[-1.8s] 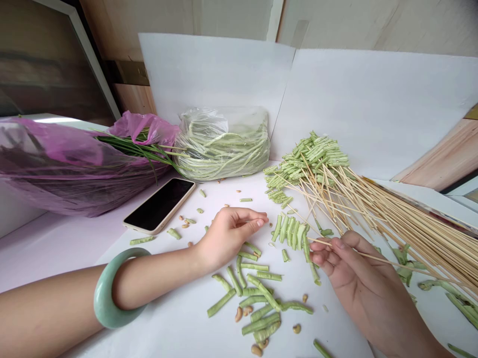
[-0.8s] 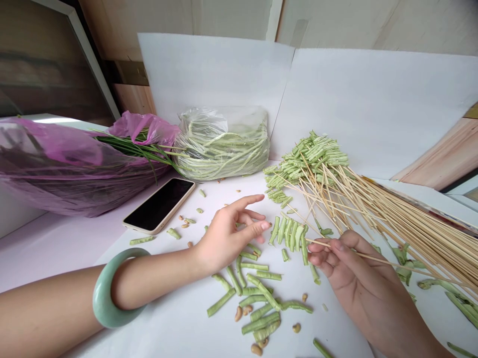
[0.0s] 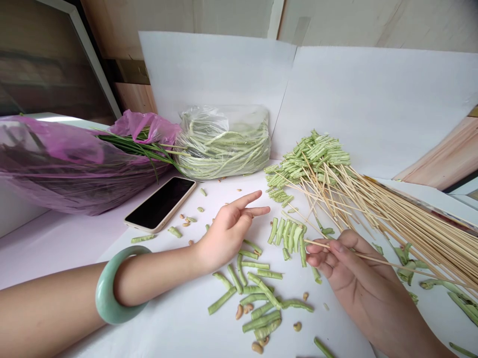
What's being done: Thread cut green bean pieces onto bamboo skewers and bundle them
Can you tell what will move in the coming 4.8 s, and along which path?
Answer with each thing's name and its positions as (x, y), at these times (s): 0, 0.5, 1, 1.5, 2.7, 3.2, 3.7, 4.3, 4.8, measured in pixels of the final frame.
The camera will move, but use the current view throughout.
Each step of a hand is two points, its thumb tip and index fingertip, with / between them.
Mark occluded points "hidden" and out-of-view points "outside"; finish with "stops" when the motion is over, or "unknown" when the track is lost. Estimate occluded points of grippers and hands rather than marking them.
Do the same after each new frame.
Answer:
left hand: (256, 211)/(259, 191) (259, 221)/(258, 187) (270, 223)/(268, 203) (253, 235)/(265, 226) (241, 230)/(249, 242) (237, 227)/(249, 237) (237, 233)/(242, 245) (236, 233)/(240, 247) (235, 230)/(242, 241)

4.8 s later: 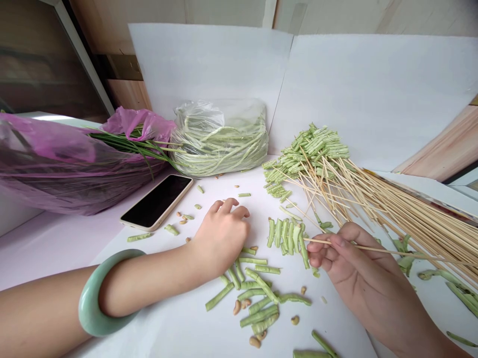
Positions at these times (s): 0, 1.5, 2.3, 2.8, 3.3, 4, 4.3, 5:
bamboo skewer threaded with green bean pieces: (296, 237) (279, 241) (274, 233) (278, 228) (275, 233) (278, 226) stops
left hand: (233, 227)/(240, 237) (282, 248)/(270, 216) (276, 238)/(264, 212) (269, 224)/(262, 206) (275, 232)/(263, 211) (268, 222)/(260, 206) (272, 226)/(259, 206) (271, 226)/(259, 207)
right hand: (332, 234)/(339, 254) (326, 258)/(321, 261) (327, 250)/(334, 265) (329, 239)/(339, 257) (326, 243)/(334, 260) (330, 237)/(335, 250) (331, 239)/(335, 252) (328, 236)/(332, 249)

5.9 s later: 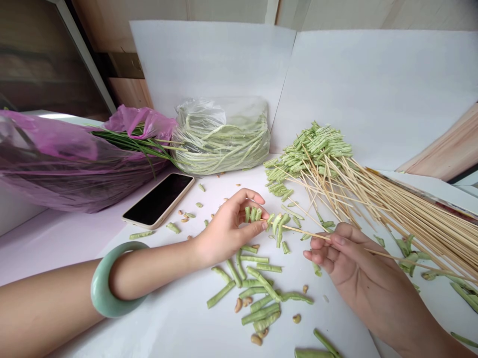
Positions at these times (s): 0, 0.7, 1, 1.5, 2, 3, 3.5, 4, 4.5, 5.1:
left hand: (270, 223)/(263, 206) (264, 215)/(260, 205) (269, 220)/(260, 207) (261, 210)/(254, 199) (266, 218)/(256, 201) (264, 219)/(252, 197) (262, 223)/(255, 202) (263, 222)/(255, 203) (262, 221)/(246, 207) (269, 221)/(252, 207)
right hand: (332, 237)/(339, 251) (335, 232)/(336, 242) (333, 238)/(337, 250) (337, 231)/(340, 237) (333, 233)/(339, 244) (332, 235)/(336, 243) (334, 235)/(339, 240) (335, 234)/(339, 242) (329, 232)/(336, 243) (329, 231)/(333, 236)

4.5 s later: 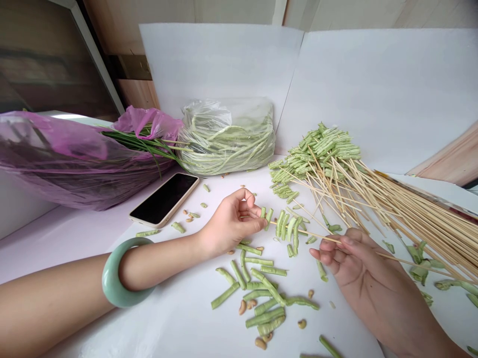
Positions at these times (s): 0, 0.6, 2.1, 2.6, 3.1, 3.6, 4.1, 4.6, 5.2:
bamboo skewer threaded with green bean pieces: (293, 228) (293, 225) (290, 227) (289, 228) (288, 228) (288, 227) (287, 213) (275, 197) (271, 207)
left hand: (267, 223)/(251, 208) (275, 223)/(257, 208) (267, 220)/(257, 205) (265, 219)/(257, 206) (264, 220)/(256, 206) (264, 220)/(256, 207) (266, 206)/(253, 200) (252, 197)/(245, 189) (248, 196)/(244, 186)
right hand: (337, 236)/(343, 247) (337, 235)/(340, 241) (337, 239)/(341, 244) (336, 239)/(342, 249) (338, 238)/(340, 250) (337, 241)/(339, 251) (362, 224)/(359, 228) (420, 208)/(432, 213) (391, 241)/(381, 235)

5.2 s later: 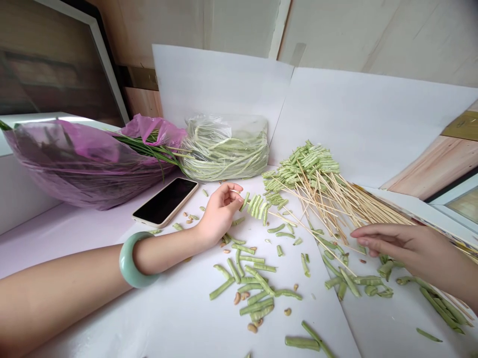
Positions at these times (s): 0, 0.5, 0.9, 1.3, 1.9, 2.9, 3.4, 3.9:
bamboo skewer threaded with green bean pieces: (264, 211) (263, 213) (337, 115) (317, 163) hidden hidden hidden hidden
left hand: (245, 201)/(242, 191) (245, 198)/(237, 191) (238, 185)/(234, 189) (239, 186)/(235, 191) (241, 191)/(237, 192) stops

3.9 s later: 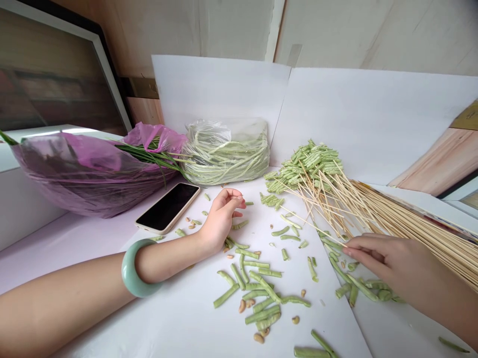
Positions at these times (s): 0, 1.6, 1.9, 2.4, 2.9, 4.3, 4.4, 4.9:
bare bamboo skewer: hidden (432, 264) (429, 268) (422, 276) (433, 264) outside outside outside
left hand: (243, 198)/(241, 198) (252, 212)/(248, 203) (259, 237)/(269, 231) (271, 269)/(287, 266) (273, 269)/(286, 269) (270, 263)/(287, 264) stops
right hand: (344, 247)/(348, 253) (402, 242)/(406, 242) (390, 243)/(394, 244) (387, 244)/(392, 246) (409, 236)/(404, 234) outside outside (440, 222)/(442, 215)

